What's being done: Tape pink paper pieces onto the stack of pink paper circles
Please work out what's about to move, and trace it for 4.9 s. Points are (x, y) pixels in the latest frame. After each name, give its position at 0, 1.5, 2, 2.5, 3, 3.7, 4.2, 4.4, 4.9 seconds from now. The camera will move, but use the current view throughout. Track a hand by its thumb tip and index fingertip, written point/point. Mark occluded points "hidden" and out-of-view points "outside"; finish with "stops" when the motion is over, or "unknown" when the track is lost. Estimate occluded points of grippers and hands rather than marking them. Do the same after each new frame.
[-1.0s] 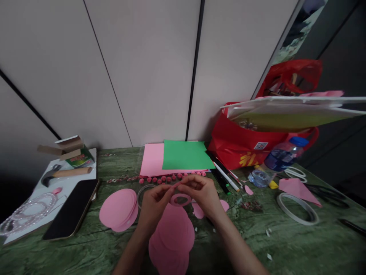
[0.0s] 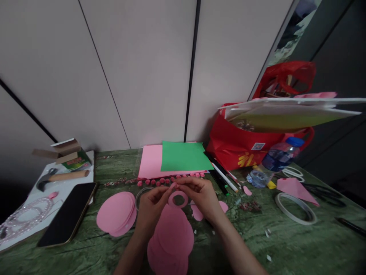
pink paper spiral strip: (178, 196) (176, 199) (176, 199) (178, 199) (178, 198) (178, 197) (179, 199) (178, 200) (177, 203)
left hand: (174, 190)/(175, 189) (174, 193)/(175, 192) (173, 192)/(175, 194) (175, 194)/(177, 194) (177, 194)/(177, 192) (175, 192)/(174, 190) (174, 194)/(177, 192) (175, 194)/(178, 193) (177, 194)/(177, 198)
right hand: (178, 187)/(177, 183) (179, 188)/(179, 184) (179, 190)/(179, 185) (177, 192)/(182, 188) (177, 189)/(177, 185) (177, 189)/(175, 185) (176, 193)/(179, 192) (176, 195)/(179, 193) (173, 199)/(178, 195)

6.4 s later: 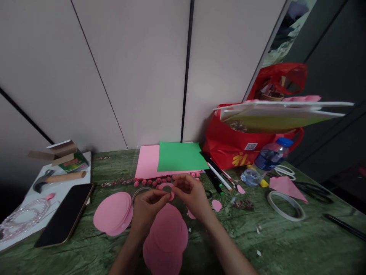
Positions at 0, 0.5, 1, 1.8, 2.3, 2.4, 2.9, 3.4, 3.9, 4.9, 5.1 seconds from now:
pink paper spiral strip: (167, 190) (168, 196) (160, 193) (167, 189) (167, 191) (167, 192) (164, 189) (168, 192) (168, 191) (168, 193) (168, 194)
left hand: (172, 197)/(170, 196) (176, 201)/(173, 202) (158, 187)/(157, 189) (165, 192)/(165, 187) (165, 192)/(165, 187) (165, 192)/(164, 188) (166, 193)/(166, 190) (169, 193)/(169, 190) (170, 194)/(164, 184) (169, 195)/(170, 191) (169, 195)/(170, 192)
right hand: (172, 188)/(173, 181) (168, 196)/(169, 194) (160, 200)/(162, 204) (168, 187)/(168, 191) (171, 187)/(170, 190) (171, 188)/(170, 189) (167, 193)/(163, 189) (171, 190)/(168, 189) (171, 191)/(167, 189) (173, 193)/(167, 189) (173, 195)/(166, 185)

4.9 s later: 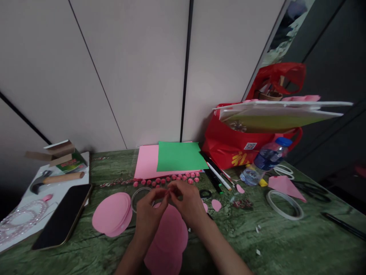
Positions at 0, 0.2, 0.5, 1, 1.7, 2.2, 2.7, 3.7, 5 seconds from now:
left hand: (169, 195)/(169, 192) (168, 195)/(169, 192) (167, 195)/(168, 194) (166, 192)/(165, 191) (162, 190)/(161, 190) stops
right hand: (173, 194)/(166, 189) (172, 195)/(166, 186) (171, 193)/(166, 184) (170, 191)/(166, 184) (159, 198)/(162, 203) (165, 198)/(167, 202) (164, 198)/(166, 192) (167, 189)/(167, 188) (167, 192)/(162, 190)

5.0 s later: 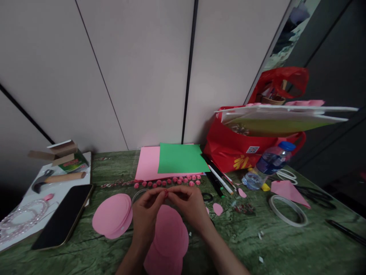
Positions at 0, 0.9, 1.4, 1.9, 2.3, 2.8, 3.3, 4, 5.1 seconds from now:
thin roll of white tape: (142, 201) (142, 201) (142, 201) (142, 201) (142, 201) (142, 201) (142, 201) (145, 204) (154, 198)
left hand: (166, 193)/(165, 190) (169, 195)/(168, 191) (173, 197)/(169, 187) (171, 195)/(168, 189) (170, 196)/(170, 193) (171, 196)/(171, 189) (168, 197)/(170, 187) (144, 186)/(145, 177) (143, 185)/(141, 177)
right hand: (169, 194)/(164, 192) (173, 195)/(166, 195) (175, 194)/(172, 193) (173, 196)/(169, 196) (172, 199)/(167, 199) (174, 195)/(169, 195) (172, 196)/(167, 197) (149, 213)/(147, 210) (161, 194)/(162, 186)

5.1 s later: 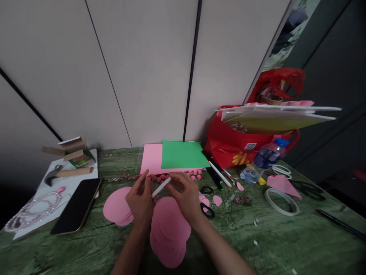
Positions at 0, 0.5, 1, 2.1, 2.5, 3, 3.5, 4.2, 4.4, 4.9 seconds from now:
pink paper spiral strip: hidden (142, 176) (140, 175) (135, 176) (134, 177) (136, 177) (137, 177) hidden hidden hidden
thin roll of white tape: (161, 187) (158, 189) (156, 186) (153, 185) (154, 186) (155, 186) (154, 186) (151, 193) (151, 194) (152, 197)
small black-handled scissors: (204, 202) (204, 202) (201, 199) (209, 193) (178, 199) (177, 197) (179, 193) (206, 198) stops
left hand: (151, 177)/(148, 170) (145, 177)/(140, 171) (143, 177)/(138, 172) (138, 177)/(133, 171) (137, 178)/(131, 172) (138, 178)/(133, 171) (139, 179)/(133, 172) (147, 184)/(148, 178) (148, 187)/(149, 181) (149, 184)/(150, 178)
right hand: (167, 185)/(167, 177) (169, 185)/(161, 183) (210, 208)/(200, 191) (200, 200)/(196, 184) (168, 211)/(170, 190) (166, 205)/(175, 202) (173, 198)/(175, 196) (211, 193)/(202, 191) (206, 194)/(199, 194) (203, 197)/(197, 195)

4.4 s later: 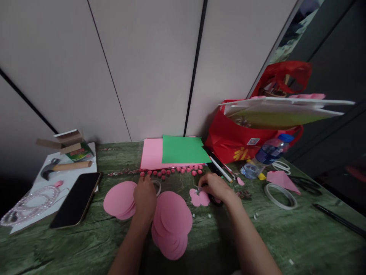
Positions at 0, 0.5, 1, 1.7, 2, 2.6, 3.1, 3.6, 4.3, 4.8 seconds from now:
pink paper spiral strip: hidden hidden hidden hidden hidden hidden (164, 177) (168, 175) (176, 180) hidden
left hand: (148, 181)/(149, 176) (150, 179)/(151, 173) (151, 178)/(152, 173) (152, 178)/(153, 173) (153, 179)/(153, 173) (156, 178)/(157, 172) (163, 178)/(166, 172) (167, 175)/(169, 170) (174, 180)/(177, 175) (186, 204)/(204, 201)
right hand: (206, 189)/(200, 188) (203, 192)/(197, 190) (202, 189)/(197, 189) (202, 183)/(199, 184) (202, 179)/(199, 179) (200, 189)/(197, 189) (203, 186)/(200, 188) (180, 180)/(180, 183) (205, 186)/(201, 185) (202, 187)/(196, 189)

